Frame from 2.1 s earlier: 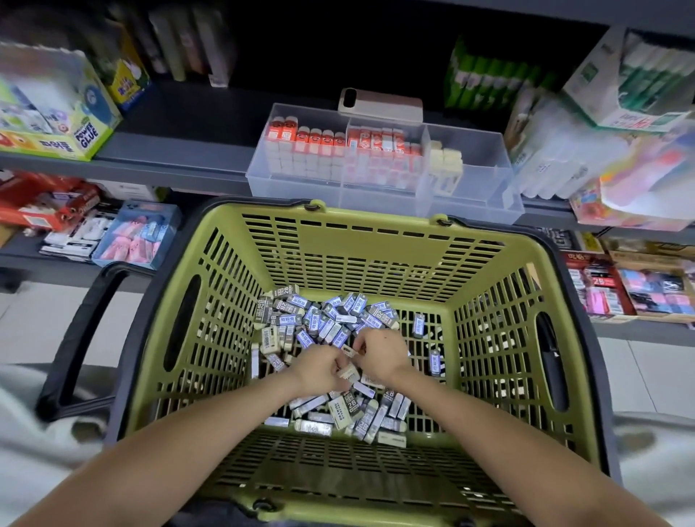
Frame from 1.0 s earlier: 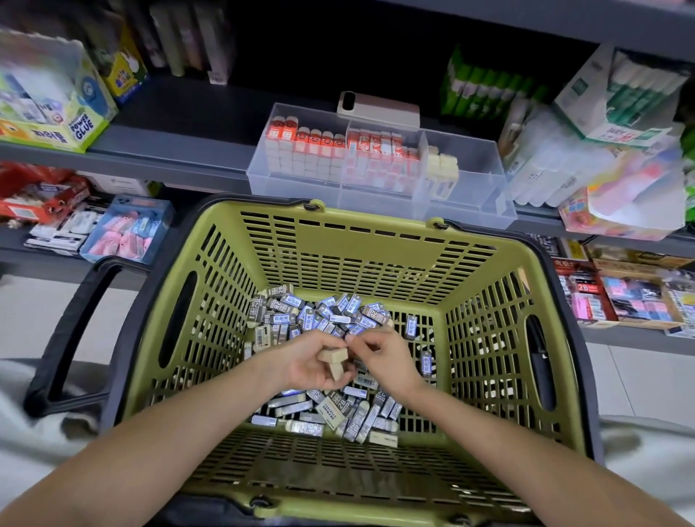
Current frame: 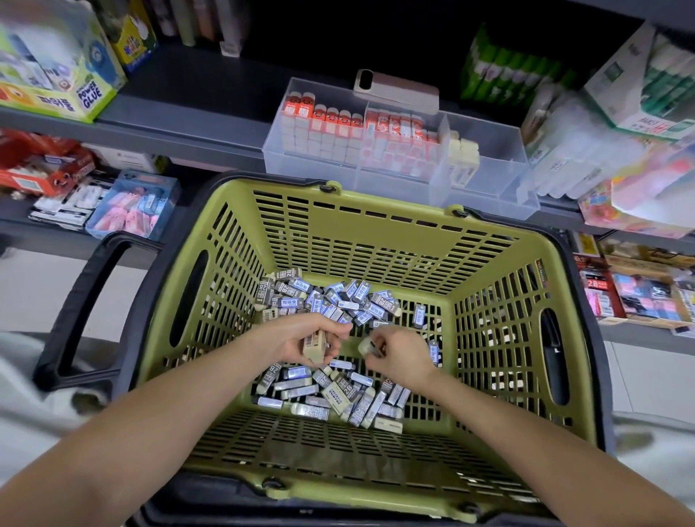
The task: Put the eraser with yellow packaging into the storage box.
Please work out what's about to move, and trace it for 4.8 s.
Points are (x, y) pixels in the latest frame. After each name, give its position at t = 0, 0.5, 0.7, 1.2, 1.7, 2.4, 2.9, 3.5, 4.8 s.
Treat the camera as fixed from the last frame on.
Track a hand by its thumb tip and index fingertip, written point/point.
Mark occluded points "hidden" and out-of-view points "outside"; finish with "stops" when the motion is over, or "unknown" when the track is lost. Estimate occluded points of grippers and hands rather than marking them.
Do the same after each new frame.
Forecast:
yellow-wrapped eraser: (388, 425) (388, 425) (388, 425) (388, 425) (388, 428) (443, 233) (485, 128) (490, 125) (486, 166)
yellow-wrapped eraser: (337, 398) (335, 394) (335, 396) (341, 360) (344, 353) (367, 258) (411, 106) (406, 107) (441, 133)
yellow-wrapped eraser: (369, 348) (299, 344) (292, 360) (313, 366) (316, 362) (341, 277) (390, 131) (389, 129) (429, 148)
yellow-wrapped eraser: (315, 347) (283, 343) (277, 358) (295, 362) (298, 360) (314, 281) (354, 150) (354, 149) (403, 151)
left hand: (355, 333)/(349, 341) (327, 341)/(322, 347) (324, 361)/(314, 360) (347, 358)/(340, 363) (350, 352)/(341, 360) (373, 255)/(374, 268) (410, 106)/(417, 123) (406, 104)/(410, 125) (441, 118)/(460, 133)
right hand: (366, 353)/(366, 344) (331, 405)/(331, 375) (334, 409)/(337, 384) (391, 416)/(390, 411) (358, 423)/(388, 418) (444, 236)/(430, 228) (490, 127)/(489, 113) (498, 124)/(495, 111) (496, 145)/(485, 151)

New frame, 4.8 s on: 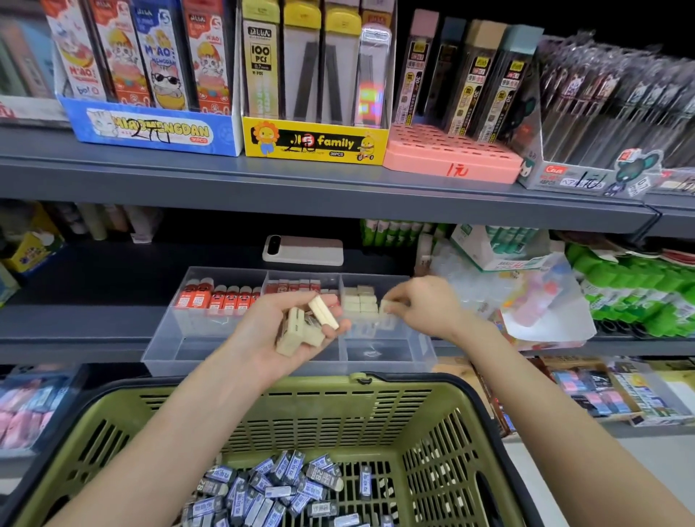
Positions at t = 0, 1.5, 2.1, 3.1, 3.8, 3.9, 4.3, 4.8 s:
yellow-wrapped eraser: (309, 334) (315, 319) (403, 275) hidden hidden hidden hidden hidden
yellow-wrapped eraser: (290, 335) (291, 323) (295, 330) (355, 297) (384, 294) (383, 293) hidden hidden
left hand: (321, 298)/(341, 308) (314, 300)/(336, 291) (311, 308)/(318, 298) (352, 303)/(349, 282) (334, 333)/(337, 312) (334, 332)/(337, 311) (269, 362)/(271, 350) outside/(247, 513)
right hand: (389, 298)/(383, 300) (347, 301)/(347, 284) (416, 272)/(409, 260) (369, 291)/(362, 295) (385, 283)/(380, 289) (382, 283)/(375, 288) (379, 339)/(373, 334) outside/(327, 526)

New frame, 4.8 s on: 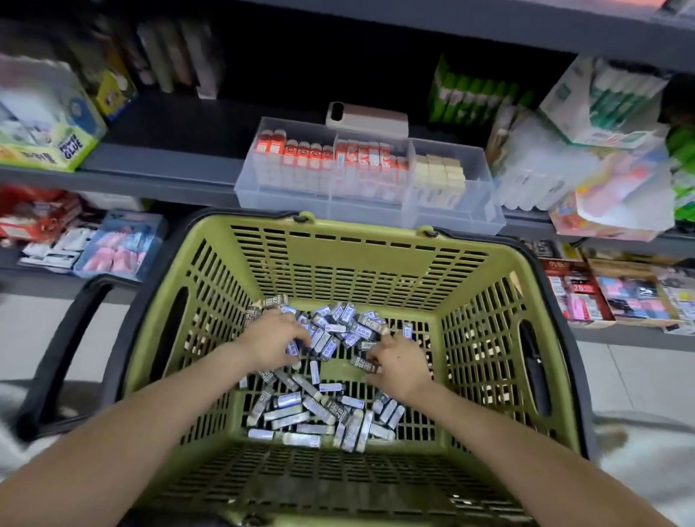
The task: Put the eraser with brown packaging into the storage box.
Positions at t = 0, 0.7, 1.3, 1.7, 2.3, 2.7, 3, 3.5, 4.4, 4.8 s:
brown-wrapped 2B eraser: hidden hidden hidden (328, 343) (282, 333) (256, 342) (254, 351) (249, 346) (231, 334) (221, 327)
left hand: (301, 357)/(310, 339) (306, 320)/(315, 310) (340, 308)/(336, 316) (331, 318)/(333, 328) (299, 303)/(312, 323) (271, 313)/(288, 318) (275, 316)/(288, 333) (271, 306)/(284, 331) (292, 297)/(303, 313) (264, 292)/(259, 275)
right hand: (359, 375)/(373, 359) (377, 332)/(379, 330) (346, 331)/(363, 351) (347, 343)/(343, 341) (339, 392)/(351, 397) (319, 421)/(333, 397) (320, 398)/(322, 386) (304, 412)/(309, 371) (257, 339)/(275, 330) (278, 376)/(295, 349)

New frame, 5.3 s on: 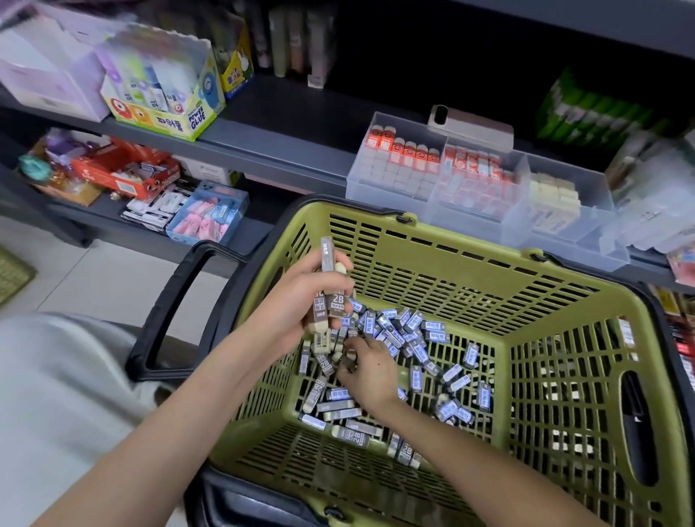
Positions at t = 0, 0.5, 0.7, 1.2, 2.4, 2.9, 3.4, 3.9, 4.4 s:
brown-wrapped 2B eraser: (350, 362) (380, 331) (430, 305) (467, 198) hidden (357, 180) stops
brown-wrapped 2B eraser: hidden hidden (401, 283) (393, 185) (336, 137) (385, 185) (370, 195) (367, 175) (367, 175)
brown-wrapped 2B eraser: (328, 256) (339, 266) (368, 251) (356, 138) (300, 100) (304, 102) (306, 104) (325, 111) (400, 170)
brown-wrapped 2B eraser: (338, 297) (340, 311) (375, 295) (374, 188) (323, 145) stops
brown-wrapped 2B eraser: (320, 313) (326, 322) (355, 307) (354, 213) (312, 172) (315, 175) (316, 176) (325, 186) (312, 174)
left hand: (357, 289)/(355, 272) (366, 291)/(357, 284) (398, 274)/(390, 271) (387, 171)/(372, 162) (343, 132)/(326, 126) (343, 128)/(329, 129) (342, 129)/(332, 128) (362, 149)/(356, 125) (329, 116)/(331, 126)
right hand: (345, 363)/(346, 339) (375, 339)/(369, 329) (418, 299)/(403, 286) (463, 188)/(457, 182) (339, 141)/(341, 154) (382, 183)/(380, 176) (376, 196)/(380, 194) (322, 130)/(333, 130) (387, 173)/(391, 173)

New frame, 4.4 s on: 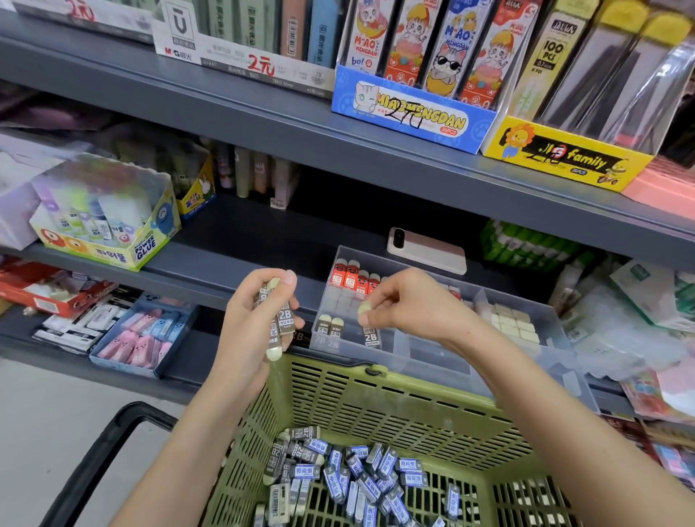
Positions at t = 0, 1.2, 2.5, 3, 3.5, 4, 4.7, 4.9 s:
brown-wrapped 2B eraser: (370, 328) hidden (348, 333) stops
brown-wrapped 2B eraser: (286, 317) (294, 313) (361, 336) stops
brown-wrapped 2B eraser: (274, 336) (276, 333) (276, 334) (304, 296) (369, 311) (383, 340) stops
brown-wrapped 2B eraser: hidden hidden (290, 323) (281, 334) (291, 336) (290, 332) (298, 319) (307, 321)
brown-wrapped 2B eraser: hidden hidden hidden (271, 320) (280, 304) (276, 302) (281, 308) (289, 310)
left hand: (294, 275)/(296, 280) (273, 268)/(308, 285) (255, 268)/(304, 286) (277, 274)/(296, 293) (308, 282)/(308, 294) (298, 279)/(307, 291) (294, 286)/(301, 272) (299, 284)/(314, 272)
right hand: (354, 320)/(358, 319) (287, 308)/(284, 288) (313, 291)/(310, 296) (312, 292)/(326, 277) (359, 309)/(367, 285) (372, 324)/(373, 326) (297, 319)/(315, 342) (294, 319)/(308, 320)

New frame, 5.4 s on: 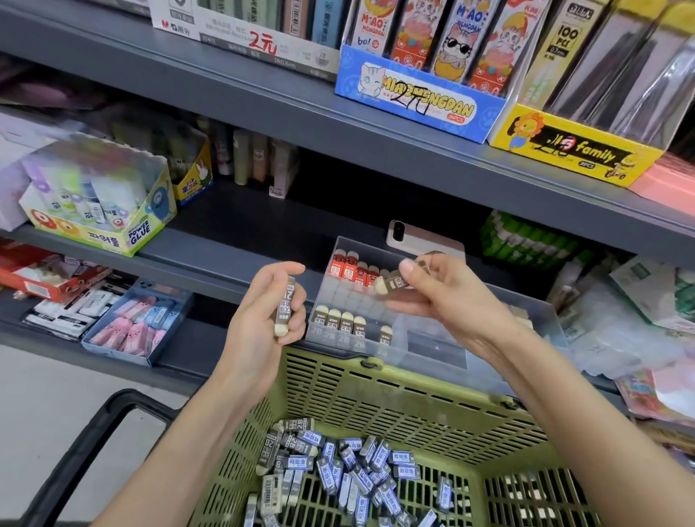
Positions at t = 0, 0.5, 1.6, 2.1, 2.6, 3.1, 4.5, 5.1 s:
brown-wrapped 2B eraser: (397, 280) (405, 301) (387, 337) stops
brown-wrapped 2B eraser: (285, 305) (281, 306) (274, 305) (296, 302) (363, 319) hidden hidden hidden
brown-wrapped 2B eraser: hidden hidden hidden hidden hidden hidden (274, 453) (276, 408)
left hand: (287, 271)/(305, 271) (285, 274)/(302, 272) (278, 272)/(296, 269) (304, 286)/(314, 258) (300, 286)/(311, 281) (306, 297)/(320, 292) (251, 376)/(263, 368) (292, 399)/(304, 378)
right hand: (396, 265)/(402, 278) (377, 316)/(393, 312) (369, 318)/(369, 308) (332, 284)/(321, 250) (352, 310)/(354, 318) (316, 322)/(334, 326) (261, 463)/(272, 426) (290, 448)/(288, 401)

